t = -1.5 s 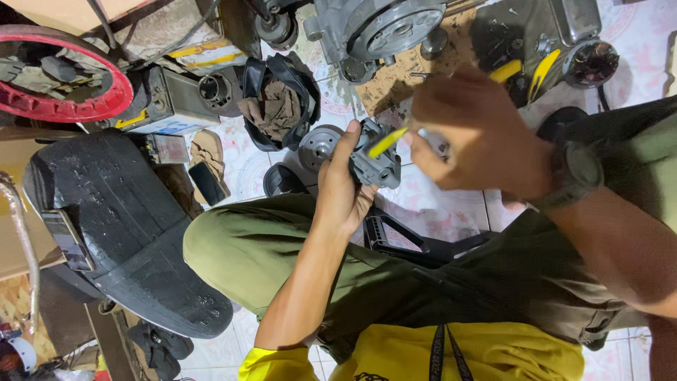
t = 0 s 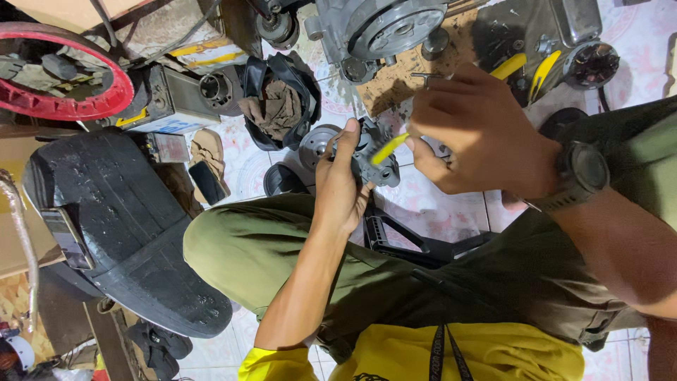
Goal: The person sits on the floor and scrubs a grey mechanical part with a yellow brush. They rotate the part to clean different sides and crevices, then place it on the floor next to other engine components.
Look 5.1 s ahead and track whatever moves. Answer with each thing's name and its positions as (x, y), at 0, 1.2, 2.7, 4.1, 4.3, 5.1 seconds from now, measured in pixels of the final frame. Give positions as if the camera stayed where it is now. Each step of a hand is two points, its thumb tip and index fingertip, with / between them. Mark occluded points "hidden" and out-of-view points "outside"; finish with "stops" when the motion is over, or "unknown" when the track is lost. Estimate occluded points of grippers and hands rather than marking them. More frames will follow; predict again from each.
yellow-handled brush: (397, 142) (393, 139) (385, 155) (392, 144) (394, 139) (396, 131)
right hand: (410, 137)/(430, 130) (409, 132)/(426, 140) (397, 145)/(415, 150) (400, 136)/(418, 138) (407, 132)/(430, 130) (411, 126)/(432, 117)

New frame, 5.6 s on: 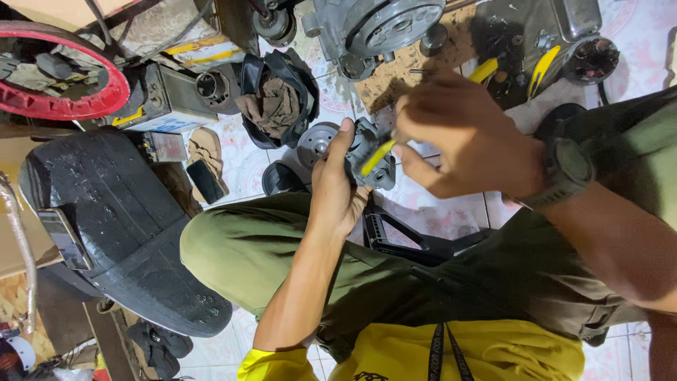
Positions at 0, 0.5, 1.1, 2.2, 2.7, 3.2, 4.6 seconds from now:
grey metal engine part: (369, 156) (371, 156) (368, 156) (366, 155) (359, 147) (356, 149) (351, 149)
yellow-handled brush: (385, 149) (392, 134) (380, 160) (394, 134) (391, 139) (391, 136) (388, 118)
left hand: (350, 123)/(364, 131) (351, 123)/(361, 134) (354, 129)/(359, 134) (338, 141)/(364, 135) (339, 123)/(358, 128) (334, 122)/(339, 118) (323, 121)/(334, 120)
right hand: (393, 145)/(416, 143) (404, 123)/(422, 130) (391, 151)/(415, 150) (410, 129)/(425, 130) (404, 132)/(430, 134) (407, 129)/(423, 128) (402, 119)/(421, 117)

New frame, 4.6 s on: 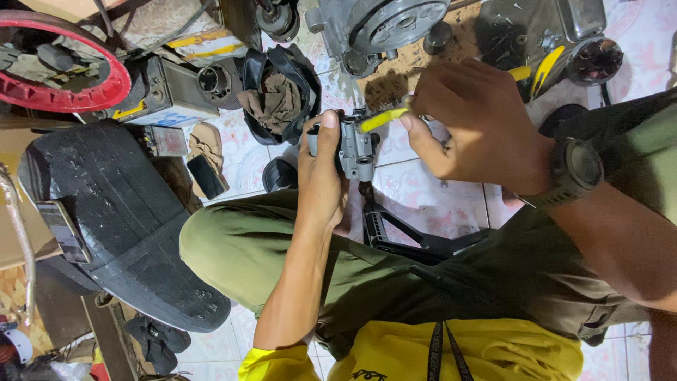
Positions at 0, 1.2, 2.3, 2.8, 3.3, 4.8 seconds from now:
yellow-handled brush: (392, 115) (391, 127) (394, 124) (382, 144) (389, 132) (378, 150)
left hand: (327, 117)/(337, 117) (332, 118)/(344, 132) (322, 122)/(358, 118) (325, 124)/(361, 116) (322, 129)/(364, 117) (314, 123)/(331, 107)
right hand: (406, 116)/(425, 114) (400, 123)/(419, 124) (407, 123)/(421, 116) (395, 145)/(408, 133) (403, 130)/(421, 125) (389, 150)/(400, 148)

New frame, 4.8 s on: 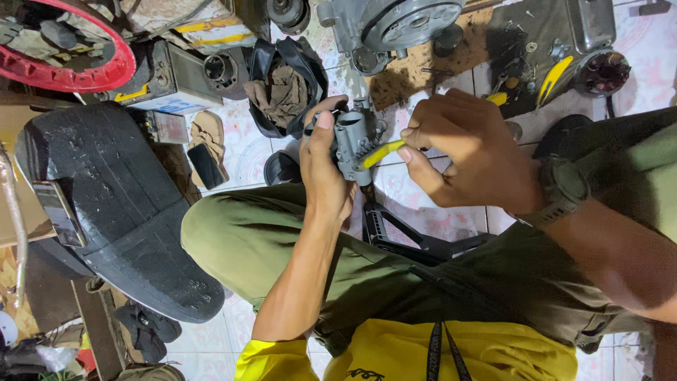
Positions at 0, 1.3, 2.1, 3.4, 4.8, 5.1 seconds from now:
grey metal engine part: (353, 143) (345, 144) (355, 138) (346, 134) (338, 127) (336, 126)
yellow-handled brush: (390, 148) (396, 135) (391, 142) (383, 132) (372, 135) (369, 134)
left hand: (326, 118)/(342, 103) (313, 116)/(341, 104) (315, 108)/(371, 108) (312, 115)/(335, 106) (313, 126)/(304, 106) (314, 121)/(305, 103)
right hand: (403, 149)/(413, 147) (408, 130)/(437, 132) (405, 143)/(416, 135) (397, 142)/(402, 134) (381, 152)/(391, 152) (379, 151)/(387, 149)

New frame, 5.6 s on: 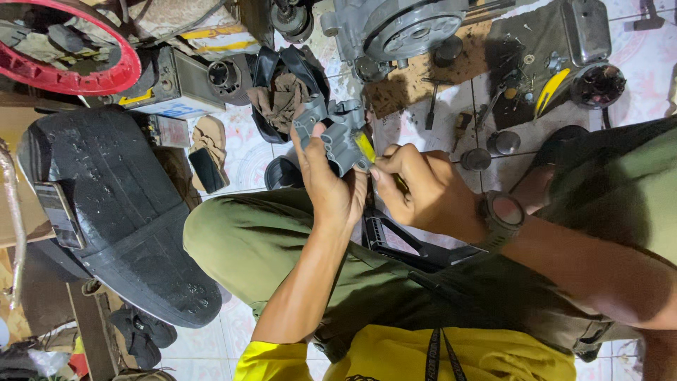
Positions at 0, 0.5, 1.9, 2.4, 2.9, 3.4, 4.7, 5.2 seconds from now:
yellow-handled brush: (369, 151) (371, 144) (370, 154) (366, 158) (364, 161) (362, 163) (367, 147) (361, 156)
left hand: (316, 138)/(305, 121) (322, 143)/(303, 120) (320, 138)/(304, 116) (313, 132)/(297, 109) (316, 133)/(299, 110) (309, 131)/(297, 113) (319, 138)/(312, 126) (320, 134)/(310, 121)
right hand: (378, 167)/(386, 165) (382, 162)/(390, 162) (385, 171)/(389, 167) (382, 175)/(388, 171) (380, 177)/(384, 172) (376, 181)/(385, 177) (378, 169)/(385, 159) (374, 176)/(383, 168)

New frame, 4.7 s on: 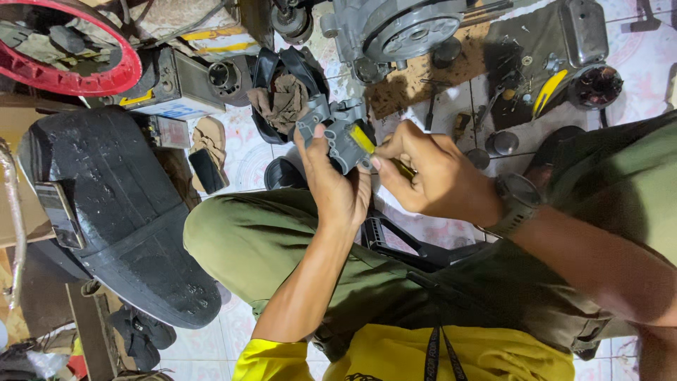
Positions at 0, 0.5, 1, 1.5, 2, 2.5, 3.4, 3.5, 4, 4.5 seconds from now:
grey metal engine part: (337, 132) (337, 133) (337, 132) (350, 133) (352, 132) (341, 137) (341, 139) (340, 138) (328, 138) (326, 140)
yellow-handled brush: (367, 145) (361, 154) (363, 150) (395, 121) (408, 133) (371, 148) (372, 136) (372, 143) (367, 153) (367, 160)
left hand: (319, 137)/(313, 125) (320, 133)/(311, 120) (316, 132)/(311, 121) (324, 126)/(335, 118) (318, 121)/(352, 106) (319, 138)/(318, 127) (321, 141)/(314, 126) (321, 145)/(314, 128) (307, 149)/(299, 129) (305, 138)/(295, 120)
right hand: (378, 167)/(385, 157) (374, 174)/(382, 166) (377, 166)/(383, 162) (404, 135)/(418, 127) (405, 139)/(406, 119) (378, 171)/(387, 169) (380, 156)/(389, 156) (379, 167)/(387, 167) (375, 176)/(384, 176) (379, 179)/(385, 176)

